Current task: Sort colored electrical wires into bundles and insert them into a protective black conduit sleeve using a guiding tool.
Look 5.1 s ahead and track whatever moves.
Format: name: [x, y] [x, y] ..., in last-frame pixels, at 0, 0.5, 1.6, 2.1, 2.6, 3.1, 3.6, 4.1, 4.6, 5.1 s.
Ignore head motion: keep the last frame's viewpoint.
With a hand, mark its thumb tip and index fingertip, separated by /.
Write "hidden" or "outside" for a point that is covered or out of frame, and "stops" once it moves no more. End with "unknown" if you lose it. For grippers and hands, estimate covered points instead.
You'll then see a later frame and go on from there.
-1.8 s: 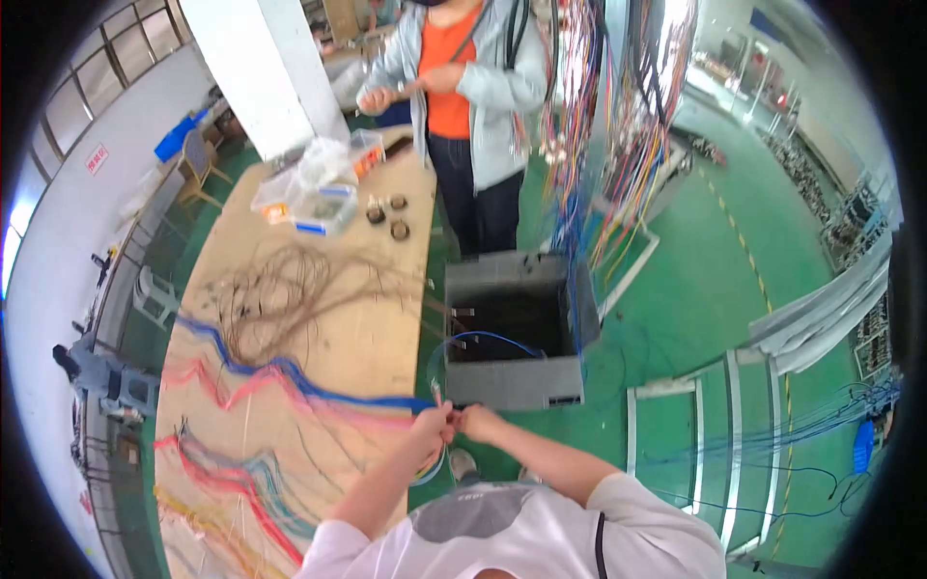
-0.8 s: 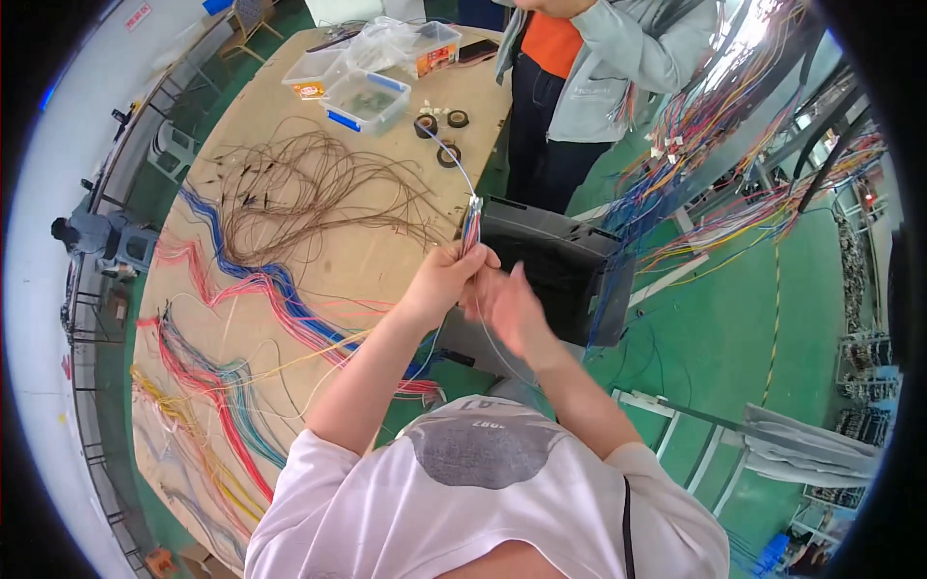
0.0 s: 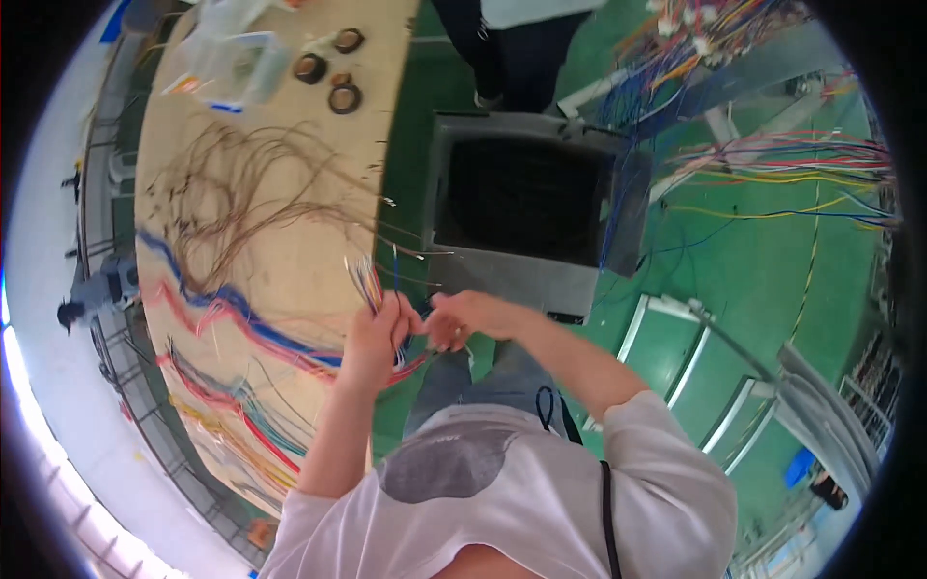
bundle of multicolored wires: [375, 301] [385, 308] [410, 334] [337, 380] [319, 426] [286, 474] [287, 478] [307, 475] [289, 473] [276, 455]
black conduit sleeve: hidden hidden [413, 234] [491, 463] [426, 578] outside outside outside [372, 576] [383, 570]
left hand: [392, 293]/[407, 314] [363, 290]/[404, 329] [410, 344]/[429, 357] [339, 390]/[353, 389] [320, 438]/[339, 441] [286, 489]/[313, 477] [290, 494]/[315, 481] [315, 495]/[332, 474] [299, 490]/[313, 476] [289, 470]/[302, 458]
right hand: [441, 303]/[437, 328] [537, 228]/[539, 222] [421, 308]/[407, 299] [570, 488]/[394, 423] [335, 500]/[344, 507] outside/[341, 565] [334, 573]/[324, 546] [326, 557]/[339, 538] [327, 526]/[337, 514] [328, 517]/[332, 507]

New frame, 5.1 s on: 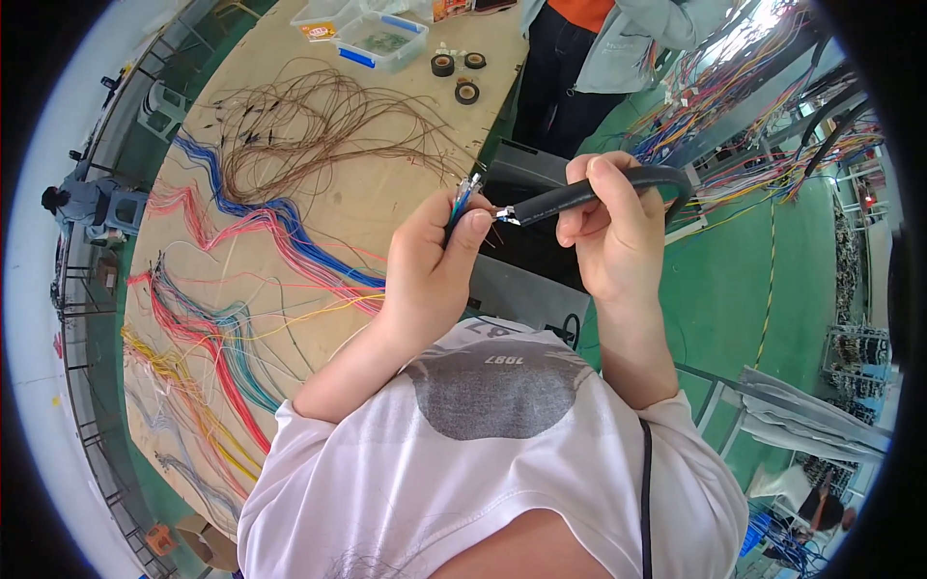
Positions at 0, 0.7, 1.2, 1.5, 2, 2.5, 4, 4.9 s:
bundle of multicolored wires: [459, 210] [465, 213] [438, 197] [458, 239] [471, 207] [483, 202] [498, 223] [509, 214]
black conduit sleeve: [659, 175] [661, 174] [591, 159] [572, 153] [633, 141] [635, 151] [659, 177] [653, 184]
left hand: [484, 214]/[486, 220] [486, 218]/[495, 214] [448, 184]/[470, 210] [452, 214]/[467, 232] [468, 206]/[471, 196] [479, 208]/[486, 191] [481, 216]/[484, 210] [495, 221]/[497, 219]
right hand: [605, 164]/[594, 174] [589, 167]/[572, 172] [515, 212]/[504, 212] [567, 167]/[531, 179] [585, 146]/[545, 151] [586, 157]/[549, 153] [578, 177]/[563, 167] [566, 183]/[556, 175]

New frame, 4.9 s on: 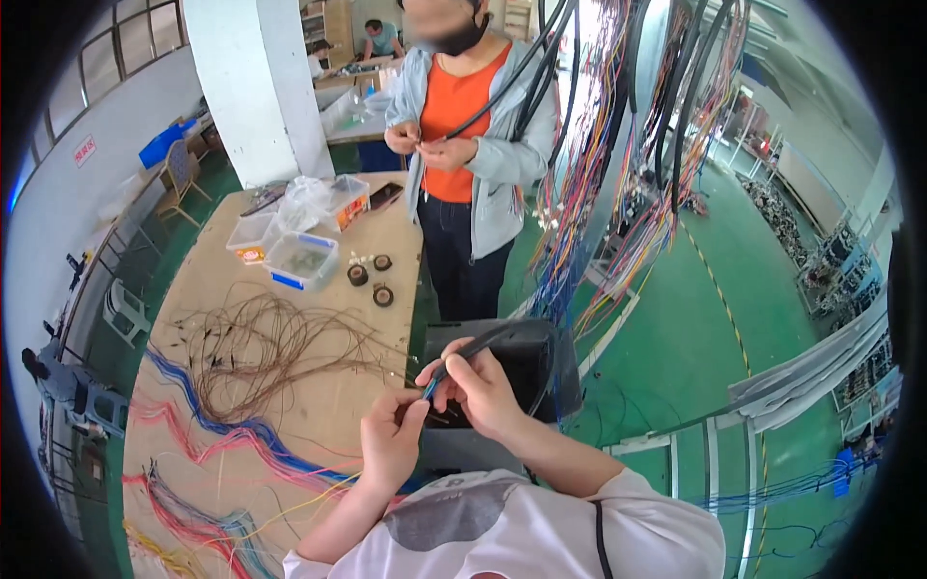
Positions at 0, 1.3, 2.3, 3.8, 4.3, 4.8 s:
bundle of multicolored wires: [427, 394] [441, 397] [469, 385] [421, 454] [424, 449] [420, 464]
black conduit sleeve: [521, 326] [532, 340] [506, 327] [389, 363] [397, 344] [383, 355]
left hand: [418, 403]/[420, 401] [438, 397]/[451, 416] [469, 391]/[473, 398] [428, 462]/[440, 473] [430, 459]/[443, 469] [424, 470]/[437, 481]
right hand: [454, 358]/[447, 355] [492, 336]/[471, 350] [522, 293]/[507, 325] [394, 390]/[413, 408] [386, 342]/[393, 350] [376, 359]/[383, 368]

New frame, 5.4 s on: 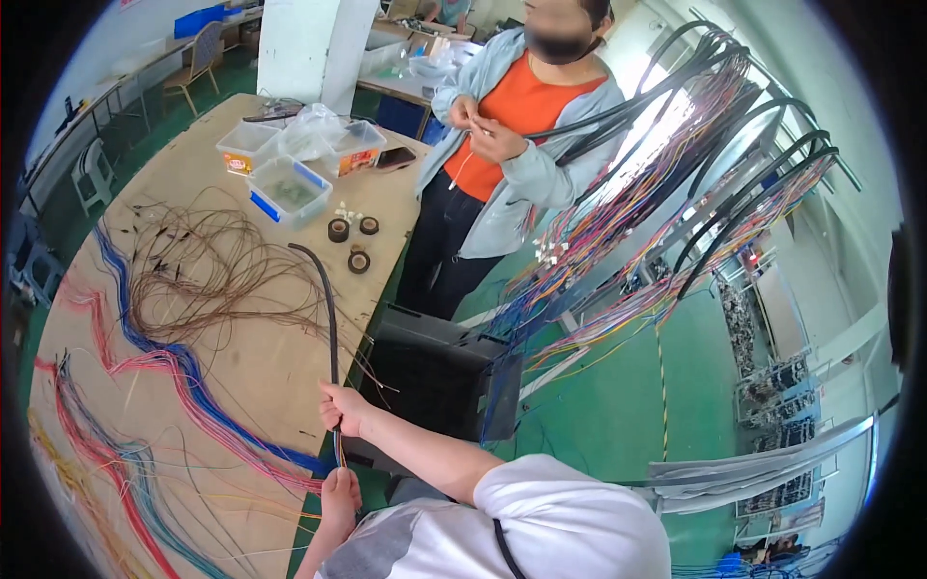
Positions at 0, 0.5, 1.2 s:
bundle of multicolored wires: [340, 457] [329, 453] [315, 401]
black conduit sleeve: [333, 340] [317, 338] [289, 247]
left hand: [346, 465]/[355, 482] [327, 421]/[338, 434] [328, 423]/[335, 440]
right hand: [320, 380]/[332, 399] [307, 356]/[318, 382] [285, 234]/[306, 281]

